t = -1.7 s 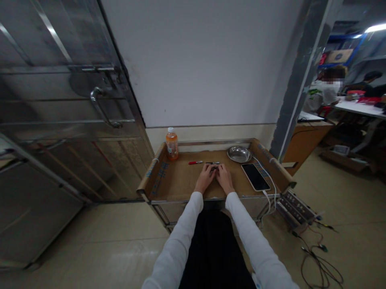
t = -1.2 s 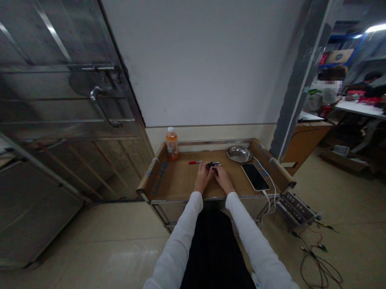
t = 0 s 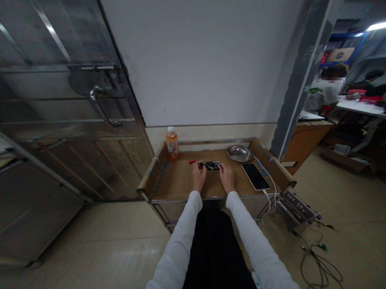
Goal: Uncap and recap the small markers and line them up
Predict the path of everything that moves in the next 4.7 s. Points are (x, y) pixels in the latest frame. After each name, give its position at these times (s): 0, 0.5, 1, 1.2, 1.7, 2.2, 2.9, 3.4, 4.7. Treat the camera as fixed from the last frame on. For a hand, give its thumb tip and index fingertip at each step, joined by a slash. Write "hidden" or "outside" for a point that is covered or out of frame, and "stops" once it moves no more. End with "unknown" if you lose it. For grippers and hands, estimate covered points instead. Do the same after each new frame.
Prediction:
red marker: (195, 162) (195, 162) (195, 162) (195, 162) (195, 162) (196, 162) (211, 172) stops
left hand: (204, 166)/(203, 163) (210, 172)/(213, 171) (209, 169)/(211, 168) (208, 170)/(212, 168) (205, 169)/(207, 167) (200, 169)/(198, 162) (213, 172)/(214, 171) (210, 169)/(208, 163) (212, 171)/(212, 172)
right hand: (220, 166)/(218, 166) (219, 166)/(217, 166) (216, 170)/(214, 169) (216, 171)/(214, 168) (218, 170)/(215, 168) (217, 172)/(213, 172) (218, 174)/(214, 169) (216, 172)/(212, 169) (216, 171)/(213, 167)

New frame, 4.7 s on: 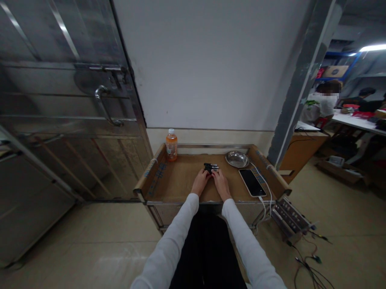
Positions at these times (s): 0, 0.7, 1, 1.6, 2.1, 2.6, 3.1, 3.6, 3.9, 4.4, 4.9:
left hand: (210, 176)/(210, 176) (208, 177)/(210, 177) (207, 176)/(208, 177) (200, 175)/(202, 170) (199, 173)/(201, 171) (199, 173)/(200, 170) (209, 177)/(210, 177) (208, 175)/(207, 175) (210, 170)/(210, 170) stops
right hand: (214, 175)/(211, 172) (215, 177)/(210, 175) (217, 178)/(213, 174) (221, 177)/(222, 172) (222, 176)/(222, 172) (222, 175)/(221, 173) (217, 176)/(216, 175) (217, 175)/(216, 175) (215, 170)/(214, 168) (216, 171)/(214, 170) (213, 172)/(209, 171)

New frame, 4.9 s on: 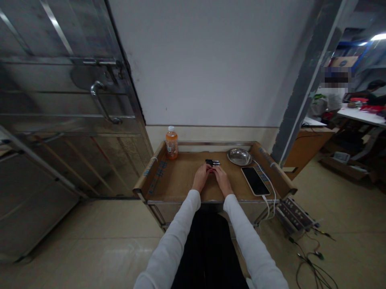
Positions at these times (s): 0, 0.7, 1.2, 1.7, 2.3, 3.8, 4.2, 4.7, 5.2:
red marker: (212, 168) (215, 171) (214, 167) (211, 165) (198, 167) (195, 166) stops
left hand: (210, 169)/(211, 168) (214, 175)/(214, 171) (211, 169)/(210, 168) (209, 168)/(209, 167) (198, 167)/(198, 167) (209, 172)/(211, 172) (209, 172)/(212, 172) (210, 173)/(214, 168) (209, 171)/(211, 169)
right hand: (215, 170)/(210, 168) (219, 168)/(217, 167) (221, 169)/(218, 166) (216, 172)/(211, 161) (219, 173)/(216, 171) (216, 172)/(215, 172) (215, 173)/(214, 172) (217, 171)/(216, 170) (222, 168)/(221, 167)

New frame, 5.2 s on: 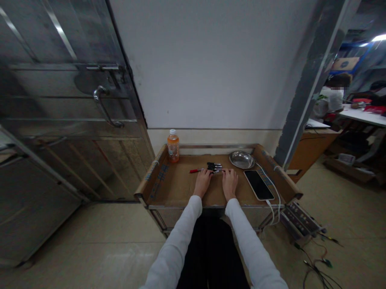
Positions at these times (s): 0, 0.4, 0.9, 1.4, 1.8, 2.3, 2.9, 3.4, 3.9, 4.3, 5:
black marker: (218, 171) (213, 169) (198, 171) stops
left hand: (212, 174)/(213, 172) (209, 173)/(211, 169) (196, 174)/(197, 172) (197, 173)/(196, 170) (208, 176)/(211, 173) (208, 176)/(211, 173) (210, 176)/(213, 171) (211, 175)/(213, 175) (212, 175)/(214, 175) (212, 176)/(215, 174) (211, 174)/(214, 168)
right hand: (224, 172)/(223, 171) (219, 175)/(215, 164) (221, 176)/(217, 171) (221, 177)/(217, 170) (220, 176)/(217, 171) (219, 175)/(217, 174) (219, 175)/(217, 173) (219, 175)/(217, 174) (218, 174)/(216, 174) stops

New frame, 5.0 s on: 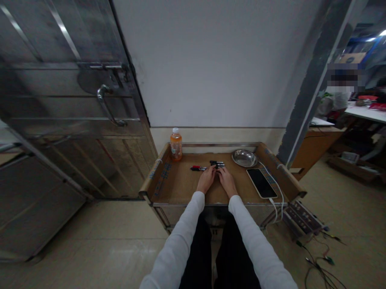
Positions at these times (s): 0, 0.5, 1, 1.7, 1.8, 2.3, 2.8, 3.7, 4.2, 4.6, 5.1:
black marker: (217, 167) (218, 172) (218, 170) (199, 172) stops
left hand: (214, 172)/(216, 166) (218, 176)/(217, 174) (214, 173)/(214, 172) (198, 177)/(199, 174) (199, 177)/(199, 174) (199, 172)/(201, 168) (212, 171)/(215, 169) (215, 172)/(218, 169) (214, 174)/(220, 166) (212, 175)/(218, 168) (215, 173)/(214, 172)
right hand: (219, 173)/(216, 171) (225, 171)/(222, 169) (224, 171)/(222, 169) (222, 174)/(220, 167) (222, 174)/(220, 167) (221, 174)/(220, 165) (222, 173)/(220, 169) (220, 172)/(217, 171) (221, 172)/(219, 171) (222, 172)/(219, 172) (226, 171)/(225, 169)

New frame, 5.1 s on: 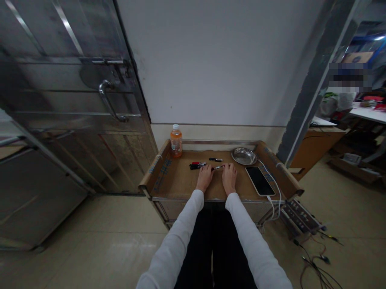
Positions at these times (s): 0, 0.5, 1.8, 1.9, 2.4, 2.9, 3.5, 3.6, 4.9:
black marker: (218, 167) (213, 164) (197, 169) stops
left hand: (214, 170)/(213, 169) (211, 168)/(211, 165) (213, 169)/(213, 163) (214, 167)/(214, 161) (214, 168)/(215, 160) (215, 167)/(216, 164) (214, 167)/(218, 167) (215, 167)/(218, 165) (213, 169)/(214, 166)
right hand: (225, 168)/(224, 166) (219, 171)/(215, 160) (220, 170)/(220, 162) (220, 170)/(219, 162) (219, 169)/(220, 161) (221, 169)/(220, 167) stops

